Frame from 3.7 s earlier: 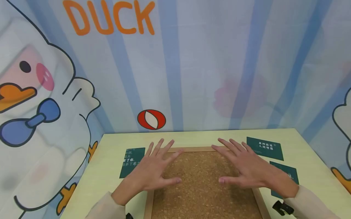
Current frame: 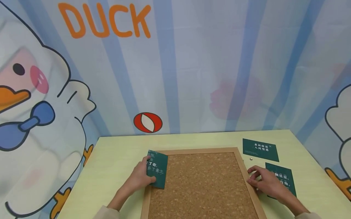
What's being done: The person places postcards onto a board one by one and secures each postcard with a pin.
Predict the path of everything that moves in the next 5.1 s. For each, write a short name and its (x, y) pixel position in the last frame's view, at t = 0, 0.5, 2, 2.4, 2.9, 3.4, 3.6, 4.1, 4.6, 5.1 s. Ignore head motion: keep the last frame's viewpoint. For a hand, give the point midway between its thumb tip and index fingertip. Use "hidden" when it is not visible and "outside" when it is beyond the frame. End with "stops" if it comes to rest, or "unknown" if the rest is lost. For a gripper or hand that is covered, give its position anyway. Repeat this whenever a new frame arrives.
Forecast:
green postcard with faded lettering: (156, 170) (163, 172) (167, 174) stops
left hand: (154, 162) (161, 165) (166, 169) stops

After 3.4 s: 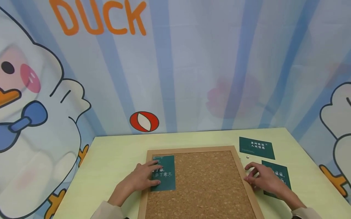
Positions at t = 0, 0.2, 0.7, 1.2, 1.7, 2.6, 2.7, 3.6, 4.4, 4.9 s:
right hand: (239, 169) (244, 164) (247, 166) (247, 167) (237, 158) (188, 150) (183, 151) (170, 154) stops

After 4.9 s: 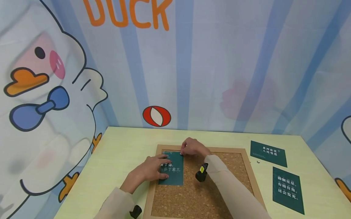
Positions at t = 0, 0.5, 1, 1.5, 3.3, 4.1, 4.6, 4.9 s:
green postcard with three white text lines: (287, 189) (287, 189) (287, 189) (287, 189) (288, 190) (288, 191) (290, 196) (292, 198)
right hand: (180, 150) (182, 149) (182, 148) (183, 147) (268, 164) (275, 178) unknown

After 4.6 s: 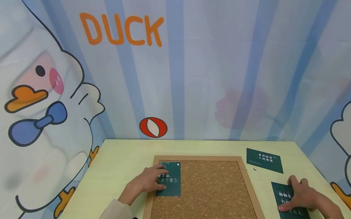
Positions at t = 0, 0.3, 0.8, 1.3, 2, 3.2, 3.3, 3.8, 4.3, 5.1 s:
green postcard with three white text lines: (289, 202) (290, 205) (293, 205) (292, 199) (260, 176) (205, 177) stops
left hand: (168, 176) (168, 176) (168, 176) (168, 175) (168, 176) (168, 176) (168, 176) (168, 176) (169, 174) (189, 156)

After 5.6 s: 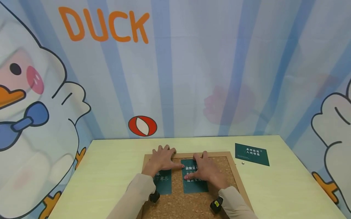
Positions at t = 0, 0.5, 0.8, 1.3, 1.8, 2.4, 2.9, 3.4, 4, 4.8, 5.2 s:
small silver pin: hidden hidden hidden hidden hidden (240, 162) (220, 153) (203, 157) (202, 160) stops
right hand: (187, 164) (188, 162) (201, 156) (228, 153) (230, 161) (234, 157) (216, 150) (201, 154) stops

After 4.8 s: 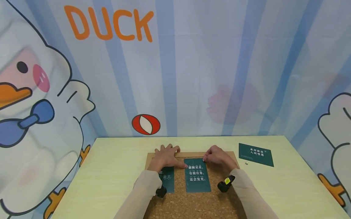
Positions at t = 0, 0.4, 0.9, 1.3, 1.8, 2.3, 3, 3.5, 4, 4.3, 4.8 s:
left hand: (182, 156) (182, 156) (182, 156) (182, 156) (182, 155) (170, 150) (149, 163) (149, 173) stops
right hand: (201, 155) (202, 155) (201, 153) (201, 154) (201, 155) (201, 155) (202, 155) (201, 155) (202, 152) (216, 140) (250, 143)

